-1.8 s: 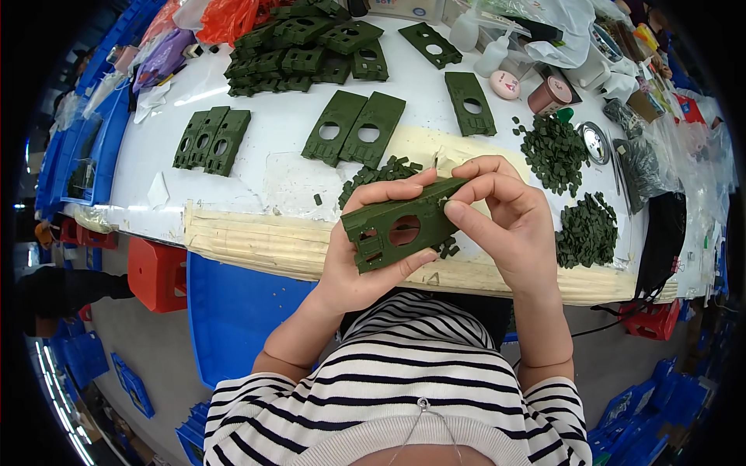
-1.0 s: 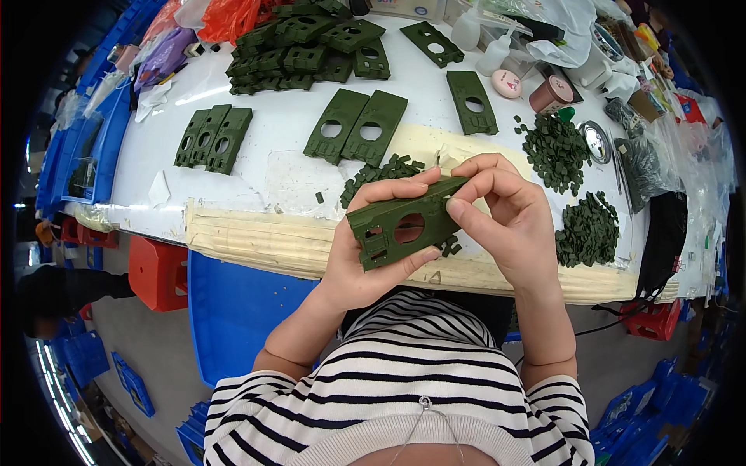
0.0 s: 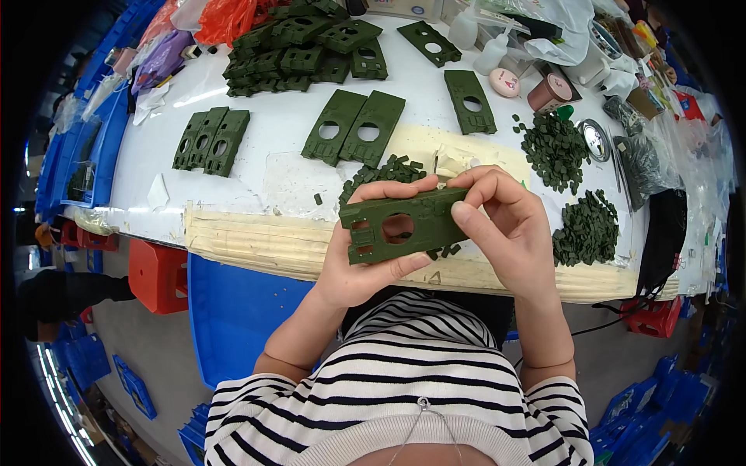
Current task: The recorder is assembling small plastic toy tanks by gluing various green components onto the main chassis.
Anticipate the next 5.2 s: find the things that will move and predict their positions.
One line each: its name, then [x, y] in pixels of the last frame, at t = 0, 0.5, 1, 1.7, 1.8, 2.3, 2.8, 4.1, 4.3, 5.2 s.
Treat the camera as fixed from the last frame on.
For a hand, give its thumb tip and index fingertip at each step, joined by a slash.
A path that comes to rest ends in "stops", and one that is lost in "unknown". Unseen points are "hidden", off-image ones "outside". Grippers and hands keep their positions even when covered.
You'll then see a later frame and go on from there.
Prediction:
green toy tank chassis: [403, 225] [370, 212] [368, 210] [370, 206] [373, 206] [418, 241] [431, 247] [435, 238] [435, 239] [440, 290]
small green plastic part: hidden hidden hidden hidden hidden [477, 219] [475, 206] [426, 232] [428, 231] hidden
left hand: [426, 259]/[410, 187] [384, 248]/[362, 169] [381, 244]/[362, 166] [372, 233]/[369, 159] [374, 234]/[369, 159] [415, 267]/[419, 190] [430, 276]/[438, 198] [442, 274]/[448, 214] [443, 276]/[449, 217] [418, 307]/[457, 261]
right hand: [458, 212]/[463, 214] [470, 253]/[475, 249] [464, 254]/[470, 247] [463, 251]/[470, 247] [459, 253]/[464, 245] [485, 224]/[481, 208] [483, 206]/[475, 207] [438, 242]/[445, 236] [439, 241]/[446, 236] [465, 318]/[440, 215]

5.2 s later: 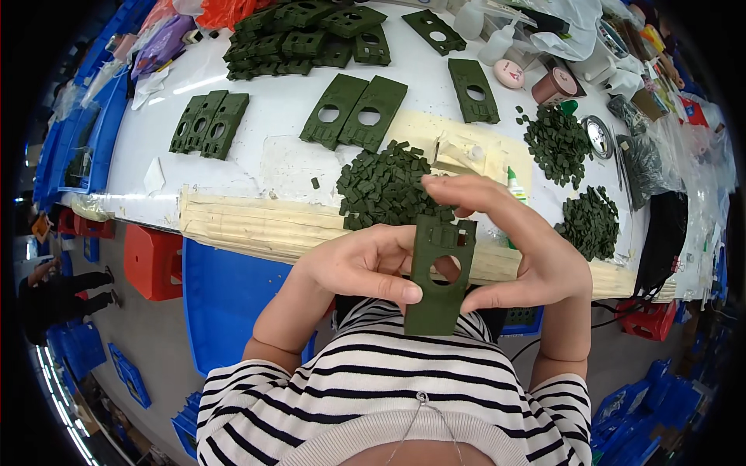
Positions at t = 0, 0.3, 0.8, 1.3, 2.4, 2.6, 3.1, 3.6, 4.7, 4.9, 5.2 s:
green toy tank chassis: [439, 277] [424, 276] [416, 230] [404, 201] [405, 195] [404, 195] [404, 195] [404, 196] [399, 197] [385, 225] [372, 196]
left hand: [416, 295]/[457, 249] [396, 236]/[444, 245] [429, 265]/[438, 184] [404, 224]/[416, 159] [430, 230]/[418, 148] [430, 229]/[418, 148] [431, 230]/[417, 148] [428, 234]/[418, 147] [404, 234]/[411, 147] [372, 263]/[367, 151] [332, 237]/[339, 176]
right hand: [464, 307]/[442, 199] [461, 300]/[455, 204] [545, 239]/[567, 204] [580, 212]/[584, 212] [466, 246]/[471, 240] [463, 247]/[470, 240] [463, 242]/[469, 236] [460, 243]/[471, 237] [433, 262]/[462, 204] [437, 273]/[452, 217] [407, 253]/[429, 210]

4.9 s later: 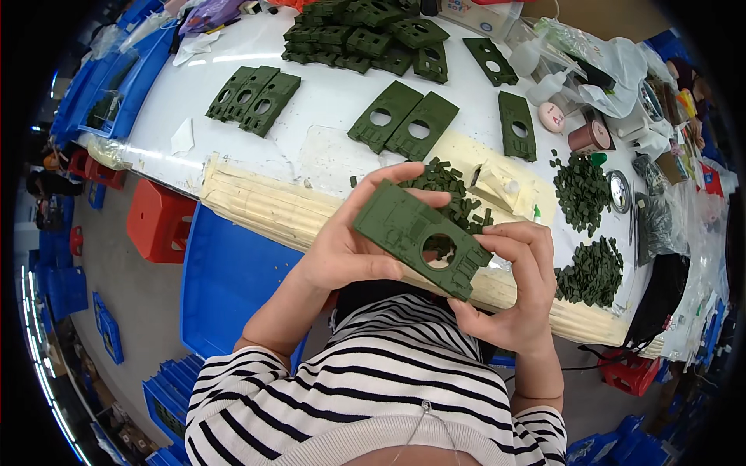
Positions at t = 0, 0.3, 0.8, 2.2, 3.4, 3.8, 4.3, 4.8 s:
green toy tank chassis: [421, 238] [414, 207] [321, 213] [331, 112] stops
green toy tank chassis: [270, 103] [270, 103] [270, 103] [270, 103] [433, 225] [439, 225] [442, 227] [450, 231]
left hand: [406, 271]/[414, 163] [369, 238]/[381, 180] [341, 254]/[313, 183] [276, 139]/[256, 110] [415, 269]/[410, 196] [416, 264]/[412, 196] [415, 259]/[414, 198] [420, 258]/[428, 203]
right hand: [457, 291]/[484, 243] [433, 268]/[464, 232] [357, 292]/[351, 253] [586, 208]/[590, 202] [592, 209]/[592, 195] [538, 239]/[540, 228] [529, 245]/[532, 228] [530, 238]/[528, 219]

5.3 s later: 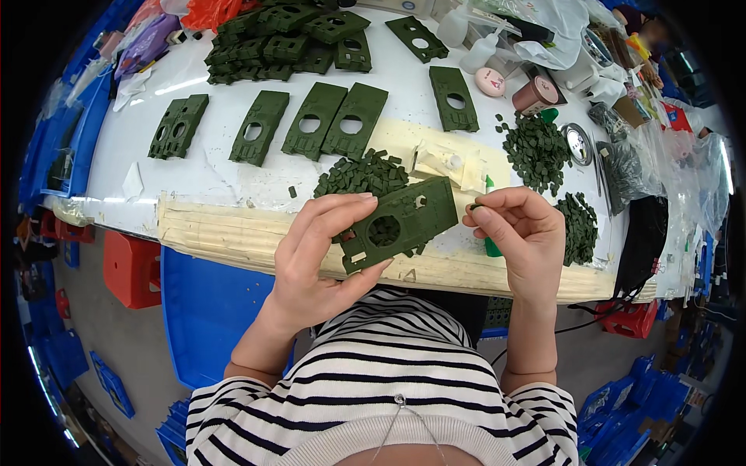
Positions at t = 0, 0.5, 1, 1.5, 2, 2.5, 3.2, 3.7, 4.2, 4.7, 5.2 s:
green toy tank chassis: [397, 225] [407, 227] [405, 227] [404, 229] [402, 231] [400, 232] [371, 212] [360, 219] [327, 219] [400, 245] [412, 240]
small green plastic part: [473, 207] [442, 218] [434, 211] [432, 210] [430, 211] hidden hidden hidden hidden hidden hidden
small green plastic part: hidden hidden hidden hidden hidden hidden hidden hidden [433, 234] [463, 218] [403, 240]
left hand: [377, 255]/[369, 202] [389, 257]/[384, 211] [385, 255]/[386, 211] [386, 256]/[382, 215] [388, 262]/[383, 225] [382, 268]/[375, 216] [358, 260]/[317, 178] [346, 266]/[300, 175] [289, 245]/[270, 158] [382, 259]/[376, 174] [406, 263]/[399, 180]
right hand: [478, 215]/[478, 200] [450, 230]/[450, 214] [442, 222]/[443, 209] [439, 220]/[443, 212] [439, 221]/[445, 216] [456, 219]/[460, 211] [461, 229]/[464, 220] [439, 240]/[442, 233] [444, 241]/[448, 233] [465, 228]/[464, 221] [416, 251]/[423, 240]

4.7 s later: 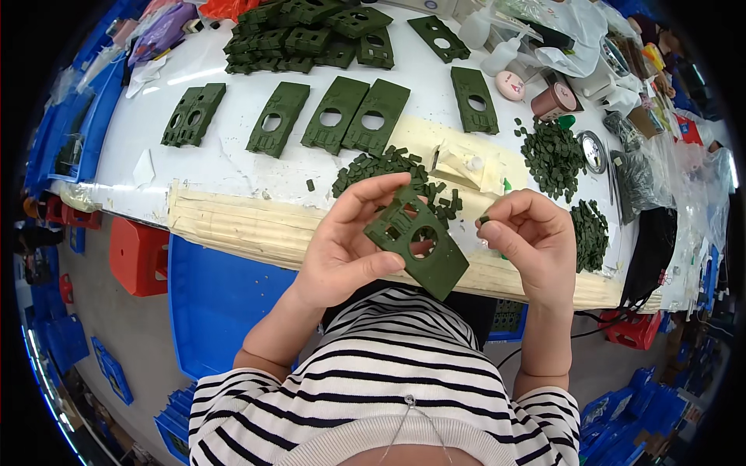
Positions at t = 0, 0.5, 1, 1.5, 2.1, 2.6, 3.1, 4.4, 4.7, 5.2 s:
green toy tank chassis: [420, 243] [432, 239] [431, 239] [429, 240] [421, 262] [391, 288] [400, 231] [380, 216] [383, 210] [391, 199]
small green plastic part: [483, 220] [423, 239] [420, 239] [419, 239] hidden hidden hidden hidden hidden hidden
small green plastic part: hidden hidden hidden hidden hidden hidden hidden hidden [553, 221] [464, 239]
left hand: [403, 257]/[397, 171] [424, 262]/[420, 178] [423, 263]/[422, 180] [422, 263]/[421, 183] [397, 255]/[426, 189] [393, 239]/[434, 206] [421, 282]/[424, 191] [388, 254]/[398, 170] [396, 248]/[403, 164] [411, 233]/[410, 156]
right hand: [484, 230]/[484, 223] [435, 251]/[443, 240] [430, 249]/[437, 238] [429, 246]/[441, 237] [457, 235]/[472, 224] [426, 306]/[411, 216] [419, 271]/[464, 215] [564, 223]/[565, 219] [553, 229]/[554, 217] [475, 249]/[477, 238]

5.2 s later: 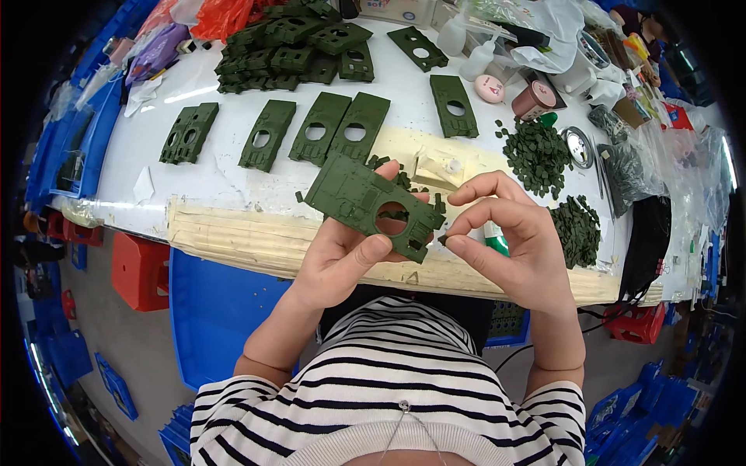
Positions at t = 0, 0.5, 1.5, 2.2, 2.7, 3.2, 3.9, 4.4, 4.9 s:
green toy tank chassis: [372, 205] [370, 203] [363, 204] [355, 202] [378, 242] [370, 256] [219, 145] [197, 159] [197, 159]
small green plastic part: [443, 239] [417, 245] [410, 243] hidden hidden hidden hidden hidden hidden
left hand: [390, 235]/[389, 164] [394, 236]/[387, 164] [390, 233]/[383, 164] [376, 227]/[378, 160] [349, 232]/[417, 222] [335, 313]/[348, 223] [226, 165]/[199, 151] [237, 183]/[244, 169] [488, 340]/[482, 337]
right hand: [455, 248]/[456, 237] [432, 253]/[437, 245] [425, 248]/[433, 240] [414, 278]/[409, 247] [426, 302]/[434, 184] [415, 287]/[419, 214] [403, 305]/[402, 258] [403, 399]/[391, 362] [331, 465]/[330, 451]

